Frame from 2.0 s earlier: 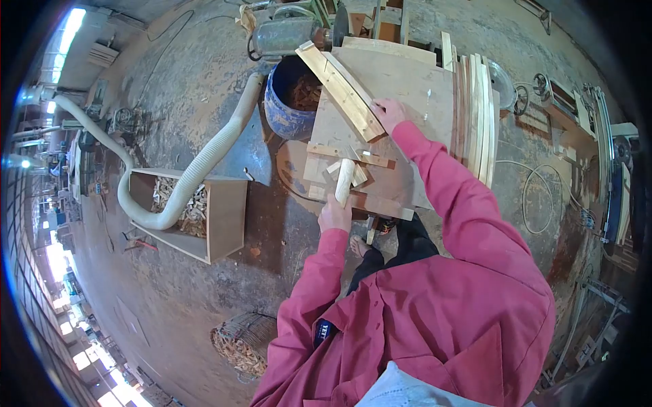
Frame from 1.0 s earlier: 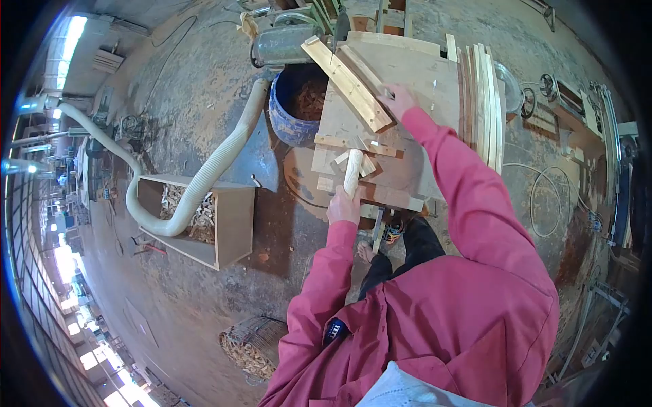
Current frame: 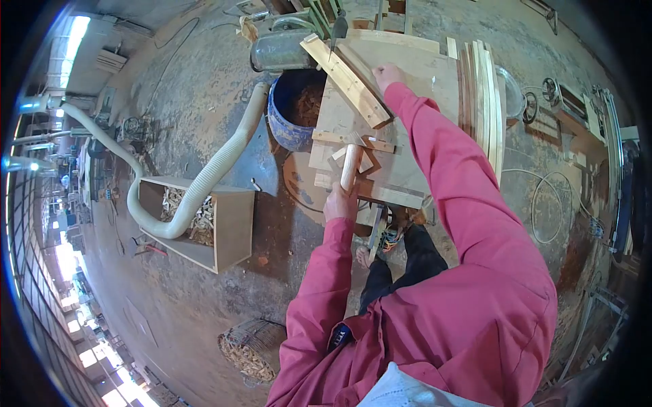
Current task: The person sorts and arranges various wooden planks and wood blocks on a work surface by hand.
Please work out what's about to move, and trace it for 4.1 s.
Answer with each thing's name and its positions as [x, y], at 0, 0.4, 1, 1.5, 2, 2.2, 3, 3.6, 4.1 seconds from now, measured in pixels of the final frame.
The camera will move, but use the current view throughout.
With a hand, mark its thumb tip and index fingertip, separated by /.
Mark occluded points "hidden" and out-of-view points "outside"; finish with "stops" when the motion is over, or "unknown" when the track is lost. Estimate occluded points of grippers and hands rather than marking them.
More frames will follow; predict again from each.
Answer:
wooden saw sled with handle and angled fence: [385, 115] [380, 141] [383, 123] [379, 137] [381, 135] [381, 122] [378, 145] [383, 118] [377, 145]
thin wooden strip: [359, 65] [347, 90] [344, 67] [356, 90] [339, 76] [343, 65] [333, 80] [350, 61] [341, 89]
left hand: [356, 185]/[342, 191] [350, 214]/[336, 220] [356, 193]/[340, 199] [352, 209]/[337, 215] [351, 208]/[337, 214] [355, 192]/[340, 197] [349, 219]/[335, 224] [356, 190]/[341, 194] [349, 221]/[335, 226]
right hand: [372, 71]/[376, 70] [367, 112]/[369, 109] [356, 78]/[356, 79] [373, 108]/[375, 105] [349, 88]/[350, 87] [352, 73]/[354, 74] [343, 91]/[344, 92] [356, 62]/[362, 63] [349, 101]/[354, 98]

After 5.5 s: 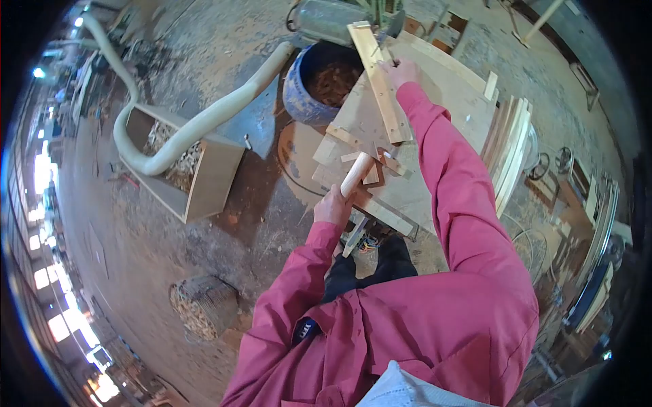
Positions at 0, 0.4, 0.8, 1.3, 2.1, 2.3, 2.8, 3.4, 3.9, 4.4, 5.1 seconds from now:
wooden saw sled with handle and angled fence: [402, 134] [389, 153] [391, 166] [396, 164] [387, 166] [388, 164] [408, 134] [396, 154] [403, 142] [407, 139] [390, 163]
thin wooden strip: hidden hidden [469, 193] [464, 184] [378, 119] [379, 112] [399, 82] [386, 102] [390, 80] [410, 90] [375, 97]
left hand: [354, 195]/[340, 194] [335, 215]/[327, 211] [335, 228]/[322, 225] [339, 227]/[324, 224] [337, 226]/[321, 225] [338, 223]/[322, 224] [357, 190]/[340, 191] [342, 215]/[326, 215] [348, 201]/[332, 203] [351, 199]/[334, 200] [337, 222]/[321, 224]
right hand: [384, 64]/[391, 66] [379, 89]/[383, 81] [393, 167]/[419, 151] [458, 208]/[463, 193] [389, 153]/[396, 142] [387, 145]/[394, 136] [407, 112]/[410, 104] [400, 135]/[403, 129] [400, 105]/[400, 101] [407, 117]/[412, 109] [386, 120]/[389, 116]

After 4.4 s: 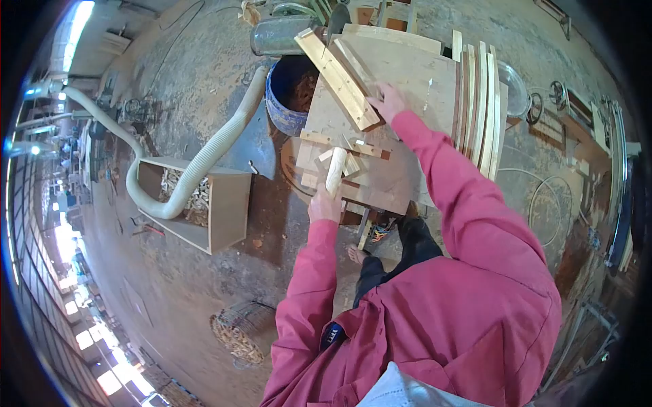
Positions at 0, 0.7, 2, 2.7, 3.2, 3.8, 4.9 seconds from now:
wooden saw sled with handle and angled fence: [377, 115] [367, 142] [373, 139] [377, 118] [371, 138] [379, 112] [377, 112]
thin wooden strip: [360, 69] [330, 86] [335, 82] [350, 65] [329, 76] [351, 59] [337, 52]
left hand: [341, 187]/[327, 192] [335, 212]/[321, 218] [336, 210]/[322, 214] [343, 187]/[328, 191] [336, 208]/[323, 213] [344, 179]/[330, 184] [345, 182]/[328, 185]
right hand: [371, 95]/[374, 86] [352, 104]/[354, 100] [351, 99]/[352, 97] [365, 79]/[369, 75] [346, 90]/[348, 88] [358, 61]/[362, 61] [348, 58]/[350, 57]

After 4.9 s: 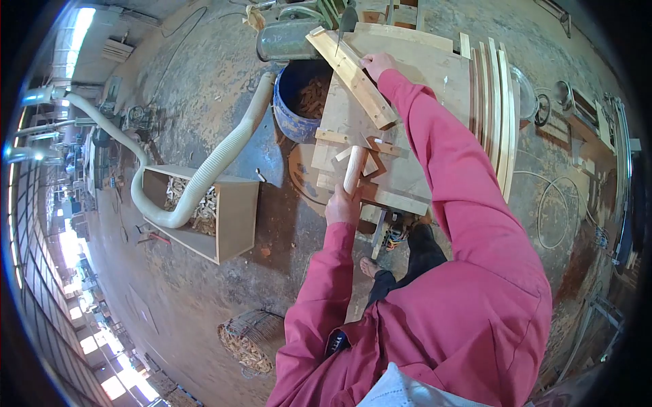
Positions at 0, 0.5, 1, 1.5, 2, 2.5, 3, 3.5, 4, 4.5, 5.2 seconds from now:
wooden saw sled with handle and angled fence: [392, 116] [387, 138] [386, 146] [394, 111] [391, 115] [395, 155] [394, 155] [384, 150] [381, 156] [382, 149] [392, 112]
thin wooden strip: [349, 54] [356, 71] [336, 71] [346, 44] [358, 56] hidden hidden hidden hidden hidden hidden
pale wooden strip: hidden hidden hidden hidden hidden hidden [476, 147] [451, 124] [375, 120] [357, 101] [374, 70]
left hand: [361, 189]/[344, 193] [354, 212]/[339, 217] [352, 225]/[338, 229] [362, 185]/[345, 193] [356, 197]/[342, 199] [346, 227]/[336, 222] [352, 228]/[337, 231] [352, 227]/[336, 231] [350, 227]/[335, 232] [353, 221]/[337, 226] [361, 184]/[345, 188]
right hand: [361, 61]/[362, 60] [361, 81]/[366, 77] [341, 78]/[344, 79] [349, 48]/[350, 50] [365, 64]/[371, 59] [250, 214]/[240, 193] [458, 177]/[482, 159] [442, 151]/[457, 139] [400, 157]/[404, 151] [380, 133]/[386, 131] [390, 91]/[394, 86]

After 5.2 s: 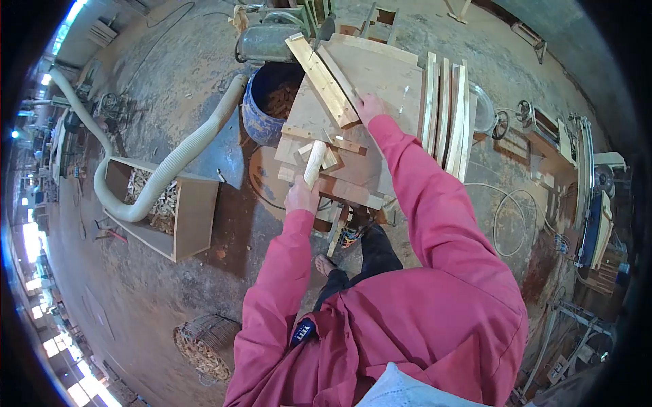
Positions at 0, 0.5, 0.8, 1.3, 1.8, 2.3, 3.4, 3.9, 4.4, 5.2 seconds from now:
wooden saw sled with handle and angled fence: [352, 116] [343, 145] [345, 137] [355, 116] [345, 142] [352, 121] [346, 137] [354, 114] [347, 140] [354, 115]
pale wooden strip: [341, 78] [320, 94] [320, 84] [340, 74] [319, 89] [323, 67] [317, 78] [335, 68] [317, 84] [332, 65]
left hand: [319, 181]/[303, 184] [308, 213]/[294, 216] [310, 205]/[297, 209] [320, 180]/[304, 184] [308, 211]/[294, 213] [316, 186]/[301, 191] [311, 203]/[297, 209] [320, 179]/[304, 184] [311, 207]/[296, 212] [319, 180]/[305, 184]
right hand: [353, 98]/[357, 94] [337, 120]/[338, 117] [338, 107]/[338, 104] [355, 83]/[356, 82] [335, 111]/[335, 109] [337, 84]/[337, 82] [328, 94]/[329, 94] [347, 70]/[349, 71] [331, 101]/[331, 99] [342, 68]/[342, 68]

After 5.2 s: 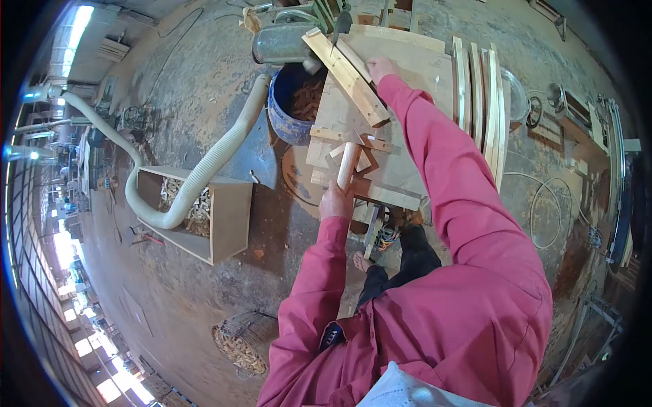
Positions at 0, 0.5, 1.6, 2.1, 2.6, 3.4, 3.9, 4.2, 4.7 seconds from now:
wooden saw sled with handle and angled fence: [384, 114] [375, 143] [381, 123] [374, 149] [378, 132] [382, 132] [365, 162] [362, 177] [383, 170]
pale wooden strip: [354, 61] [344, 86] [359, 60] [336, 85] [331, 62] [359, 66] hidden hidden hidden
left hand: [353, 185]/[338, 190] [345, 215]/[331, 220] [353, 196]/[336, 199] [343, 227]/[328, 228] [348, 212]/[333, 214] [349, 201]/[334, 203] [339, 236]/[325, 233] [333, 246]/[321, 241] [343, 237]/[327, 236]
right hand: [365, 64]/[366, 63] [356, 101]/[359, 100] [364, 67]/[369, 62] [342, 94]/[346, 96] [336, 70]/[340, 72] [361, 68]/[365, 69] [211, 188]/[208, 165] [290, 246]/[291, 220] [442, 189]/[454, 172]

